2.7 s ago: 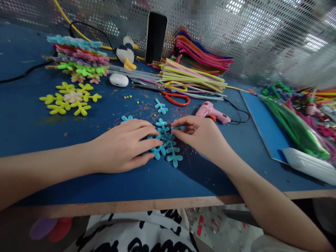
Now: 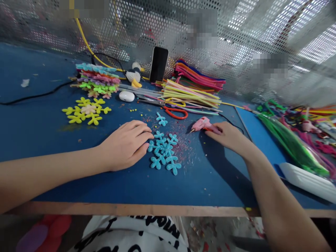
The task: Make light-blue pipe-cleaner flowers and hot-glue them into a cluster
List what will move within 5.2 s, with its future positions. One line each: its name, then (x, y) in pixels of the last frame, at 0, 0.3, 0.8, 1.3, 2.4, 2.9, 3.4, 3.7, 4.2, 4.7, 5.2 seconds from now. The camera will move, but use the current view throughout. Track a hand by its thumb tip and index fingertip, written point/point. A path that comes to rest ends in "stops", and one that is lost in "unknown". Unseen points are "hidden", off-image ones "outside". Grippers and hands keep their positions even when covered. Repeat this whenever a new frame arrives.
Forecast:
pink hot glue gun: (205, 125) (204, 121) (196, 130) (194, 130) (195, 132) (200, 129) (210, 124) stops
light-blue pipe-cleaner sprig: (162, 120) (162, 120) (162, 120) (162, 120) (162, 120) (162, 120) (162, 120) (162, 120) (159, 115) (184, 145) (178, 148)
left hand: (148, 145)/(153, 140) (147, 144)/(151, 143) (148, 145)/(152, 142) (148, 145)/(152, 142) (148, 145)/(151, 143) (146, 142)/(151, 142) (134, 134)/(138, 131) (134, 124)/(142, 120) (141, 137)/(150, 130) (150, 149)/(157, 146) (151, 154)/(157, 150)
right hand: (204, 131)/(212, 135) (196, 134)/(208, 131) (196, 139)/(205, 140) (199, 139)/(207, 141) (198, 139)/(205, 141) (199, 136)/(206, 134) (213, 130)/(215, 124) (195, 124)/(192, 124) (162, 120)/(163, 121) (185, 140)/(185, 139) (176, 145)/(183, 142)

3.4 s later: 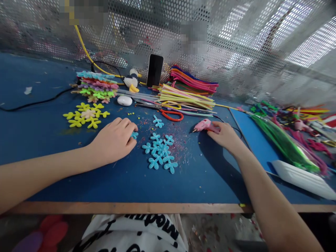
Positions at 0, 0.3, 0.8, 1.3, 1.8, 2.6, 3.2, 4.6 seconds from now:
light-blue pipe-cleaner sprig: (158, 122) (158, 122) (156, 117) (179, 145) (174, 148) (178, 147) (177, 151) (177, 151)
left hand: (132, 136)/(136, 133) (133, 126)/(139, 123) (139, 138)/(148, 132) (147, 150)/(154, 147) (149, 155)/(154, 151) (149, 156)/(156, 151) (147, 152)/(154, 150) (140, 128)/(143, 128)
right hand: (208, 131)/(210, 125) (190, 125)/(187, 126) (159, 122)/(160, 123) (180, 141)/(181, 140) (172, 146)/(179, 143) (170, 147)/(175, 143) (184, 140)/(179, 139) (205, 133)/(214, 137)

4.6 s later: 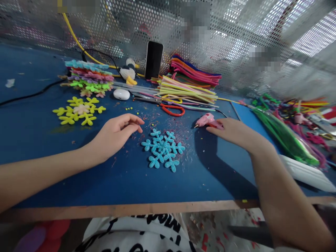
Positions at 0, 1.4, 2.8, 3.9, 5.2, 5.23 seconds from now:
pink hot glue gun: (207, 121) (192, 127) stops
left hand: (139, 125)/(143, 125) (137, 126)/(139, 119) (138, 126)/(139, 119) (137, 126)/(139, 120) (153, 62)/(162, 58) (154, 62)/(163, 58)
right hand: (208, 129)/(218, 132) (200, 130)/(196, 132) (200, 129)/(197, 134) (201, 131)/(194, 129) (198, 132)/(197, 127) (198, 132)/(198, 127)

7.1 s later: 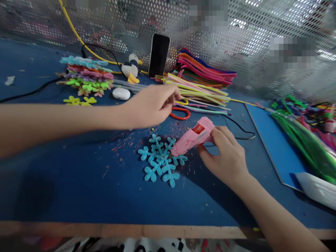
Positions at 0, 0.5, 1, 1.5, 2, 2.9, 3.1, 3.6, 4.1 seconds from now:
pink hot glue gun: (194, 136) (193, 135) (196, 131) (198, 130) (197, 135) (200, 136) (211, 128) (215, 122) (214, 127)
small light-blue pipe-cleaner flower: (129, 123) (129, 123) (129, 123) (129, 123) (129, 123) (129, 123) (129, 123) (130, 123) (159, 146)
left hand: (170, 104)/(178, 101) (146, 144)/(147, 141) (146, 146)/(146, 146) (145, 145)/(145, 147) (146, 145)/(146, 147) (145, 145)/(145, 147) (145, 145)/(146, 146) (131, 126)/(132, 120) (155, 147)/(161, 136)
right hand: (201, 141)/(202, 141) (204, 139)/(200, 142) (206, 137)/(200, 135) (206, 137)/(203, 136) (204, 140)/(200, 140) (205, 141)/(200, 129) (209, 135)/(210, 125) (214, 132)/(216, 131) (189, 148)/(183, 145)

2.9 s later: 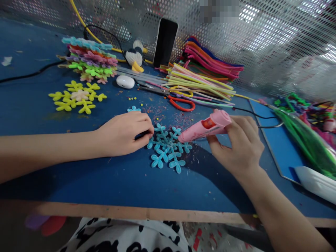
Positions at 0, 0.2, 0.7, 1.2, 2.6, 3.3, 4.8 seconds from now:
pink hot glue gun: (207, 126) (218, 118) (220, 116) (221, 118) stops
small light-blue pipe-cleaner flower: (134, 110) (134, 110) (135, 112) (166, 134) (176, 142) (171, 152) (173, 161)
left hand: (150, 134)/(150, 136) (150, 133)/(150, 135) (136, 114)/(136, 109) (162, 134)/(167, 125) (166, 146)/(167, 141) (165, 149)/(170, 150) (177, 165)/(170, 143)
right hand: (211, 132)/(208, 118) (217, 126)/(219, 115) (218, 125)/(220, 124) (197, 136)/(191, 133) (183, 139)/(181, 133) (175, 149)/(175, 151) (175, 156)/(171, 156)

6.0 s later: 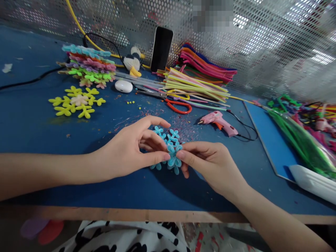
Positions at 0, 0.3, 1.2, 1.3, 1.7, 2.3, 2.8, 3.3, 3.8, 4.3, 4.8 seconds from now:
small light-blue pipe-cleaner flower: (174, 156) (172, 147) (172, 141) (171, 144) (172, 144) (169, 145) (168, 144) stops
left hand: (171, 160)/(169, 131) (170, 151)/(162, 128) (160, 143)/(160, 141) (162, 143)/(162, 141) (164, 144)/(166, 143) (162, 142)/(162, 144) (161, 140)/(162, 139) (154, 133)/(159, 136) (154, 136)/(159, 138) stops
right hand: (173, 156)/(176, 161) (180, 147)/(178, 140) (181, 143)/(183, 142) (180, 145)/(181, 143) (179, 145)/(179, 143) (177, 152)/(173, 147) (178, 151)/(172, 149) (185, 149)/(170, 148) (183, 151)/(169, 147) (180, 151)/(168, 146) (182, 149)/(168, 146)

